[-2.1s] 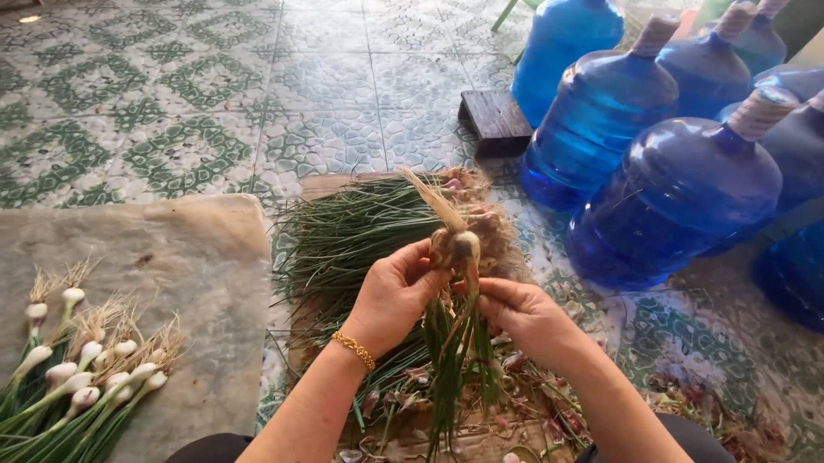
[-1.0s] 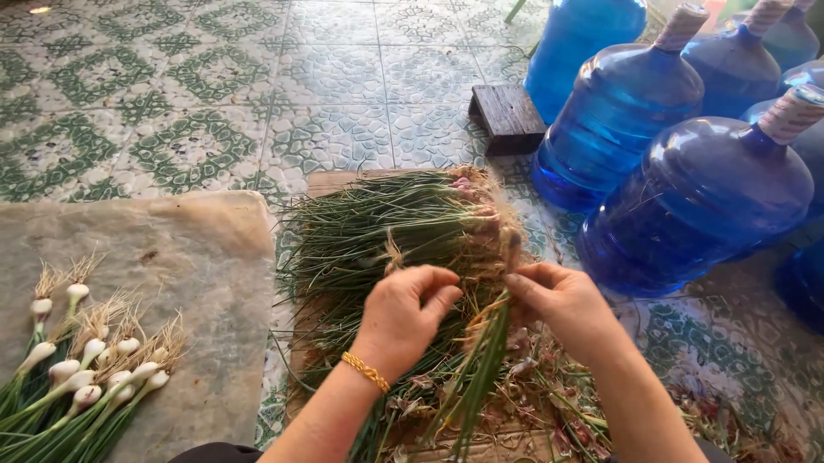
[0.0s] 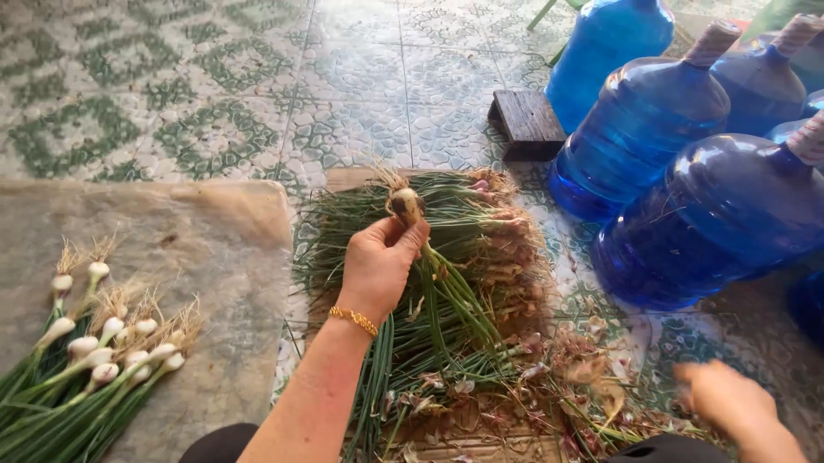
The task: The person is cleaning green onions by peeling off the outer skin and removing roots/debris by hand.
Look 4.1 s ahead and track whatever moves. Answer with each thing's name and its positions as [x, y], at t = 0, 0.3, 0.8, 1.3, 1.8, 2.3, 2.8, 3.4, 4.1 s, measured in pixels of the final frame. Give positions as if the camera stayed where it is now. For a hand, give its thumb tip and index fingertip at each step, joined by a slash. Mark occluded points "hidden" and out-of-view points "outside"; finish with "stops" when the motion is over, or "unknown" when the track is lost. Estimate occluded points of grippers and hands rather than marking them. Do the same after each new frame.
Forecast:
green onion with small bulb: [440, 268] [456, 283] [446, 268] [414, 240] [422, 249] [402, 238] [399, 242] [437, 297] [459, 306]
left hand: [423, 230]/[425, 232] [442, 241]/[447, 246] [432, 224]/[438, 236] [386, 193]/[396, 201] [390, 194]/[398, 202] [368, 184]/[376, 184] [366, 189]/[376, 187] [437, 232]/[450, 237] [466, 291]/[460, 285]
right hand: [666, 365]/[661, 354] [514, 318]/[503, 291] [469, 301]/[479, 298] [605, 340]/[593, 328] [498, 307]/[492, 303] [504, 311]/[488, 311] [515, 330]/[504, 330] [481, 309]/[476, 293] [473, 312]/[468, 306]

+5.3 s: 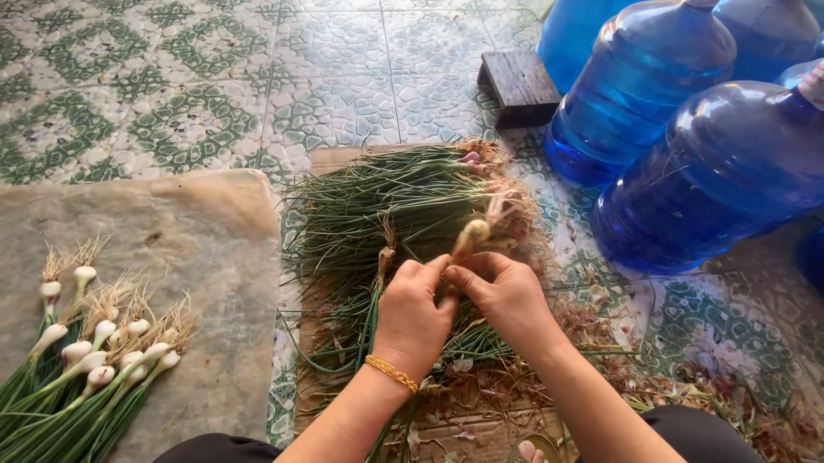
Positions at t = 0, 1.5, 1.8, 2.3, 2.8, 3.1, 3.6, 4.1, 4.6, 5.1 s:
green onion with small bulb: [444, 280] [438, 295] [442, 291] [445, 295] [455, 292] [451, 296] [455, 296] [448, 303] [452, 297] [448, 306]
left hand: [452, 292]/[449, 263] [453, 290]/[447, 264] [452, 292]/[447, 264] [458, 293]/[444, 257] [464, 301]/[459, 266] [453, 292]/[452, 264] [459, 282]/[468, 264] [454, 291]/[466, 271] [460, 298]/[461, 257] [455, 292]/[468, 267]
right hand: [445, 267]/[451, 264] [532, 241]/[523, 231] [460, 274]/[461, 278] [507, 262]/[497, 254] [475, 273]/[470, 275] [527, 243]/[522, 240] [464, 275]/[460, 276] [535, 238]/[531, 236] [467, 281]/[464, 285] [577, 225]/[575, 227]

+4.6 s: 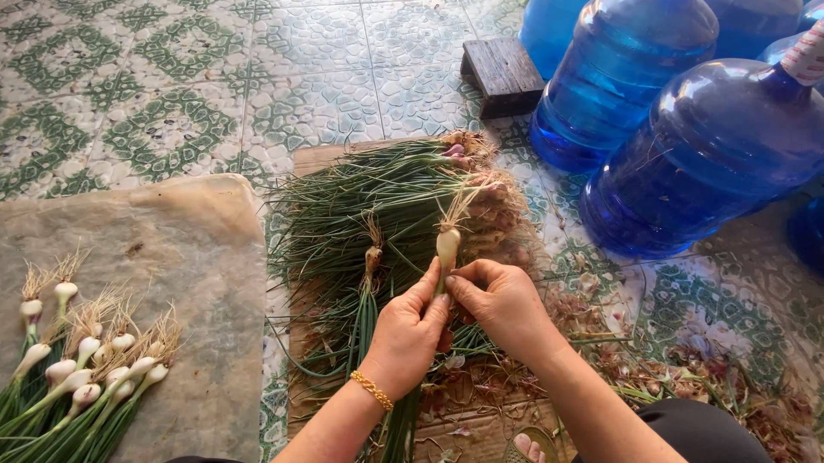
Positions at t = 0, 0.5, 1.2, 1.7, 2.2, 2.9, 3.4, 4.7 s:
green onion with small bulb: [439, 302] [434, 312] [442, 312] [417, 301] [330, 241] outside hidden hidden
green onion with large bulb: [366, 304] [366, 304] [366, 304] [366, 304] [366, 304] [366, 304] [366, 304] [427, 298]
left hand: [446, 303]/[447, 261] [441, 298]/[454, 271] [446, 308]/[451, 269] [414, 282]/[431, 256] [309, 201]/[325, 185] outside [98, 327]/[101, 299] [434, 259]/[420, 236]
right hand: [453, 286]/[450, 289] [561, 224]/[559, 226] [452, 284]/[451, 290] [546, 235]/[539, 237] [616, 316]/[632, 311] [486, 308]/[490, 302] [396, 306]/[402, 306] [446, 302]/[439, 303]

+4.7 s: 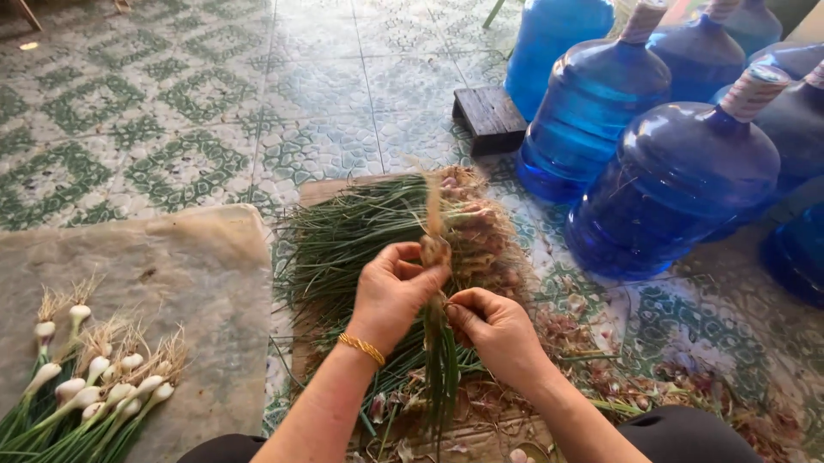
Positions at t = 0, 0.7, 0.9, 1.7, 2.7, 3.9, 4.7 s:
green onion with large bulb: [435, 313] [404, 284] [415, 299] [405, 293] [389, 283] [395, 283] [420, 290]
left hand: [442, 275]/[428, 256] [399, 238]/[384, 223] [419, 251]/[408, 237] [403, 238]/[371, 231] [369, 219]/[340, 218] [373, 222]/[344, 225] [401, 257]/[390, 244]
right hand: [452, 315]/[446, 317] [520, 312]/[517, 307] [427, 308]/[436, 288] [418, 318]/[412, 290] [473, 339]/[470, 332] [431, 314]/[432, 288] [444, 301]/[439, 279]

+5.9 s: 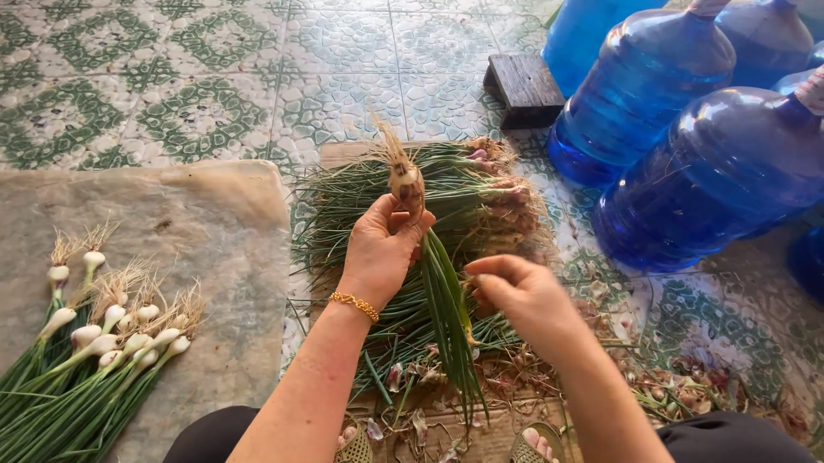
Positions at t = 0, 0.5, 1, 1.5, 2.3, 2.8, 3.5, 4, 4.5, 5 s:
green onion with large bulb: [435, 260] [441, 264] [450, 288] [466, 309] [452, 293] [448, 285] [450, 283] [446, 281] [453, 285] [444, 277]
left hand: [432, 215]/[423, 209] [436, 218]/[430, 217] [456, 276]/[451, 225] [493, 311]/[484, 255] [461, 291]/[459, 259] [445, 278]/[449, 245] [462, 275]/[464, 243] [448, 263]/[454, 254] [455, 276]/[459, 255] [441, 266]/[453, 242]
right hand: [486, 284]/[471, 272] [496, 263]/[485, 263] [538, 289]/[536, 288] [478, 278]/[483, 273] [467, 265]/[461, 266] [556, 216]/[556, 217] [471, 255]/[463, 257] [486, 245]/[480, 242] [478, 253]/[473, 252] [537, 229]/[536, 221]

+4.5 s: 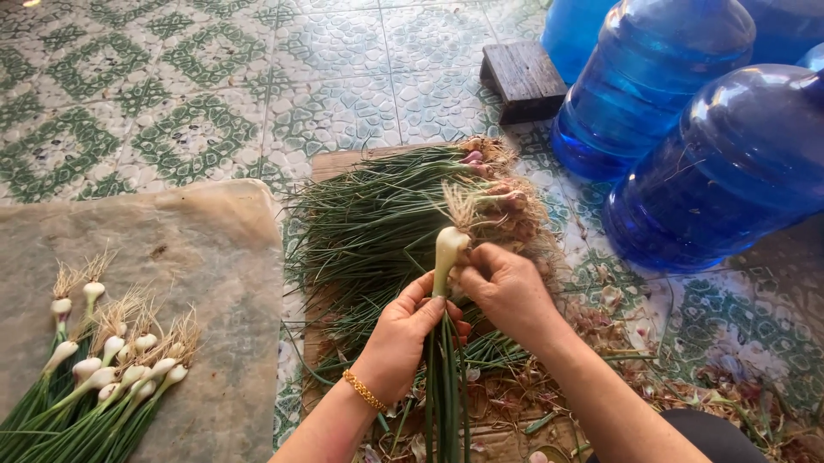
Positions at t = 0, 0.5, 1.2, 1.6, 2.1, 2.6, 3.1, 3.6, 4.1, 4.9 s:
green onion with large bulb: [440, 309] [428, 302] [428, 315] [443, 324] [249, 230] [130, 218] [261, 208] [233, 201] [218, 210] [217, 215]
left hand: [440, 300]/[447, 273] [424, 291]/[438, 261] [424, 303]/[452, 265] [438, 317]/[460, 274] [201, 186]/[206, 151] [59, 198]/[31, 168] [202, 170]/[182, 141] [150, 168]/[125, 144] [135, 176]/[117, 158] [142, 180]/[126, 158]
right hand: [467, 272]/[462, 271] [531, 245]/[530, 235] [518, 238]/[515, 219] [480, 249]/[478, 249] [685, 212]/[690, 209] [558, 289]/[560, 280] [399, 279]/[395, 271] [594, 293]/[578, 301] [469, 313]/[469, 292] [466, 302]/[461, 302]

